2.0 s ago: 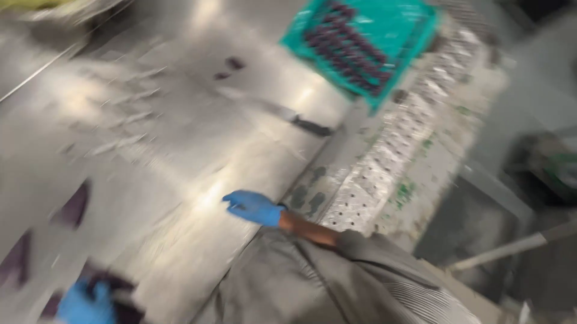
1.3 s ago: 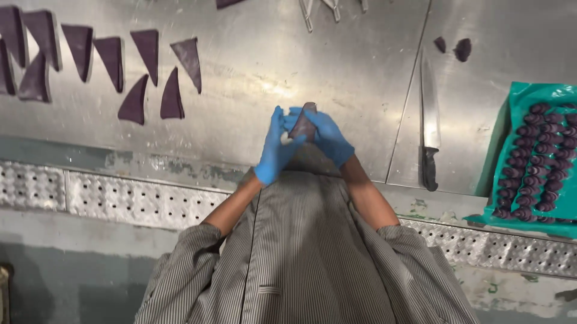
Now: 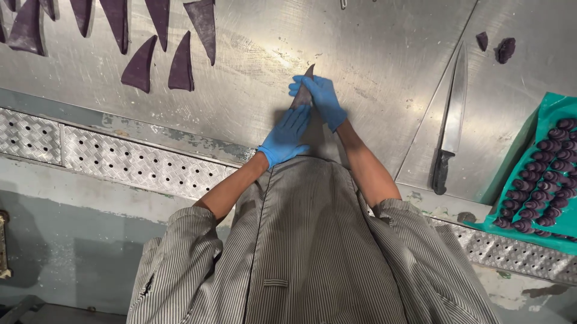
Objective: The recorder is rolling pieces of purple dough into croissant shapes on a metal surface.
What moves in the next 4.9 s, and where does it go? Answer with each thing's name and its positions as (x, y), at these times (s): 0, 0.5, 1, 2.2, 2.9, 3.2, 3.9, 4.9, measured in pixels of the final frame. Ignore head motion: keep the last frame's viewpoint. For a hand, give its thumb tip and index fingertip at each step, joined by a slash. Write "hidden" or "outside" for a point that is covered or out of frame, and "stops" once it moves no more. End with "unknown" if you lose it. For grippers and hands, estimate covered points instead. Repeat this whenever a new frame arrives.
purple dough piece: (303, 92) (308, 75) (304, 77) (300, 81) stops
left hand: (310, 148)/(308, 113) (312, 151)/(312, 118) (303, 145)/(307, 122) (284, 103)/(284, 102) (282, 106)/(284, 100) (288, 106)/(291, 97) (295, 98)/(292, 87) (294, 98)/(292, 93)
right hand: (305, 77)/(295, 77) (316, 8)/(305, 12) (330, 31)/(331, 19) (305, 107)/(306, 102) (313, 109)/(312, 103) (306, 111)/(305, 99) (299, 98)/(306, 87) (300, 99)/(300, 92)

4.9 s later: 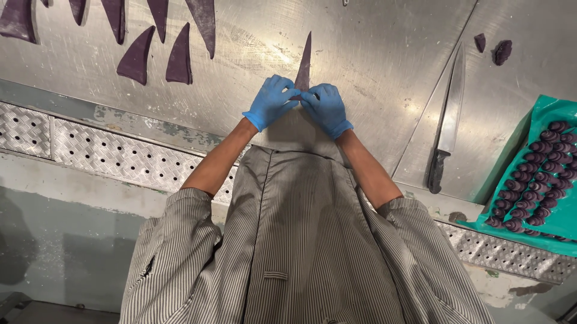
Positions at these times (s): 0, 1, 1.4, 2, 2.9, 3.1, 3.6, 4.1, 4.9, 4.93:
purple dough piece: (302, 83) (302, 82) (302, 84) (305, 77) (349, 126) (354, 141) (352, 158) (362, 167) (370, 178) (371, 180)
left hand: (296, 101)/(295, 95) (297, 100)/(296, 90) (298, 99)/(296, 89) (304, 92)/(315, 73) (340, 138)/(348, 113) (347, 154)/(355, 129) (346, 168)/(353, 145) (358, 183)/(368, 155) (364, 188)/(374, 164) (365, 190)/(375, 163)
right hand: (303, 102)/(303, 95) (301, 100)/(302, 89) (300, 98)/(303, 87) (304, 89)/(310, 79) (357, 141)/(363, 97) (361, 157)/(370, 113) (366, 168)/(380, 128) (375, 178)/(393, 140) (389, 184)/(412, 155) (390, 185)/(413, 157)

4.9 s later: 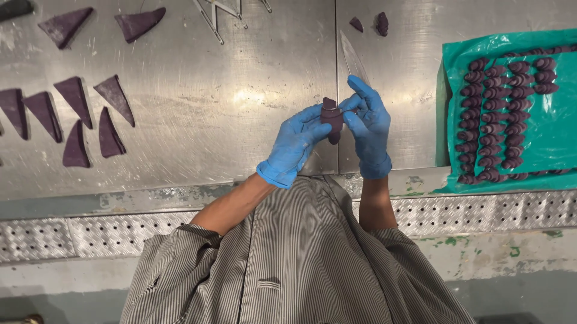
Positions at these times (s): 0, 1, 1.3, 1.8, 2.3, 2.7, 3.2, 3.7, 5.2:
purple dough piece: (332, 121) (430, 119) (489, 130) (541, 126) (544, 114) (543, 101) hidden hidden hidden
flour-dusted purple dough piece: (114, 96) (114, 96) (114, 96) (114, 96) (114, 96) (114, 96) (114, 96) (207, 90) (292, 115)
left hand: (326, 129)/(328, 105) (425, 121)/(432, 103) (486, 123)/(494, 120) (453, 100)/(446, 106) (400, 82)/(402, 83) (302, 85)/(294, 74) (198, 132)/(188, 125) (208, 85)/(204, 76) (316, 158)/(306, 132)
right hand: (345, 115)/(352, 81) (441, 129)/(461, 104) (498, 139)/(503, 121) (548, 124)/(537, 127) (556, 110)/(540, 122) (566, 99)/(553, 115) (411, 89)/(413, 86) (320, 114)/(320, 111) (291, 110)/(284, 113)

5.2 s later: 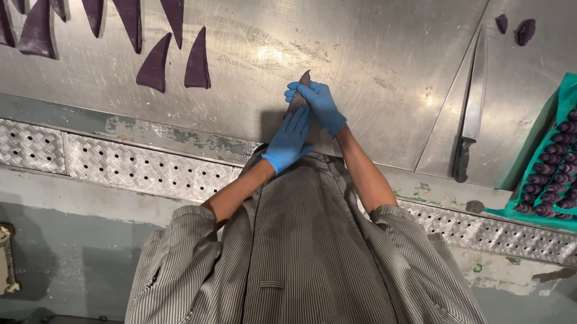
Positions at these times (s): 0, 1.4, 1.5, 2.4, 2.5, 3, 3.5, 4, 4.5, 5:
flour-dusted purple dough piece: (299, 95) (301, 67) (298, 73) (297, 67) (296, 67) (295, 62) stops
left hand: (312, 148)/(309, 117) (319, 148)/(315, 116) (313, 149)/(314, 119) (279, 99)/(277, 99) (282, 96)/(280, 96) (289, 88)/(287, 79) (289, 101)/(289, 91) (292, 95)/(288, 87) (291, 98)/(289, 92) (293, 93)/(291, 87)
right hand: (300, 85)/(291, 86) outside outside (306, 106)/(306, 101) (305, 102)/(307, 98) (306, 93)/(307, 91) (304, 103)/(305, 94) (298, 94)/(305, 89) (301, 93)/(301, 88) (297, 94)/(298, 85)

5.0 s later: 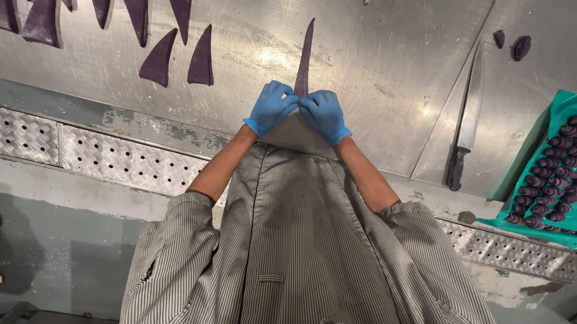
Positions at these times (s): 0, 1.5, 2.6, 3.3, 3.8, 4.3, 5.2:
flour-dusted purple dough piece: (302, 79) (301, 81) (345, 154) (408, 186) (427, 199) stops
left hand: (296, 107)/(295, 101) (301, 101)/(310, 81) (331, 167)/(344, 146) (393, 193)/(405, 173) (413, 203)/(424, 185) (417, 209)/(428, 188) (417, 210)/(427, 190)
right hand: (300, 108)/(302, 100) (301, 101)/(306, 90) (345, 170)/(364, 133) (410, 208)/(436, 169) (436, 219)/(464, 180) (437, 222)/(468, 185) (438, 223)/(471, 189)

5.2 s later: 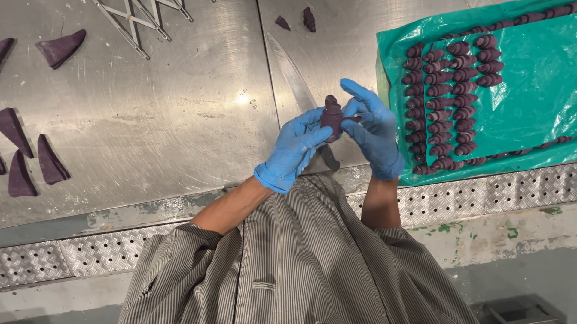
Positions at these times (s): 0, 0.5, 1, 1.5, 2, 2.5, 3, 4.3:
flour-dusted purple dough piece: (332, 119) (335, 120) (345, 119) (373, 124) (481, 111) (493, 99) hidden hidden
purple dough piece: (51, 164) (51, 164) (51, 164) (51, 164) (51, 164) (51, 164) (51, 164) (161, 131)
left hand: (325, 130)/(332, 111) (324, 129)/(331, 107) (334, 128)/(342, 107) (363, 115)/(361, 88) (319, 100)/(319, 86) (265, 108)/(270, 102) (181, 149)/(168, 142) (212, 133)/(215, 123)
right hand: (339, 127)/(348, 84) (343, 126)/(351, 84) (355, 126)/(364, 88) (385, 131)/(380, 119) (490, 105)/(476, 117) (499, 102)/(500, 121) (357, 95)/(363, 87) (228, 117)/(221, 113)

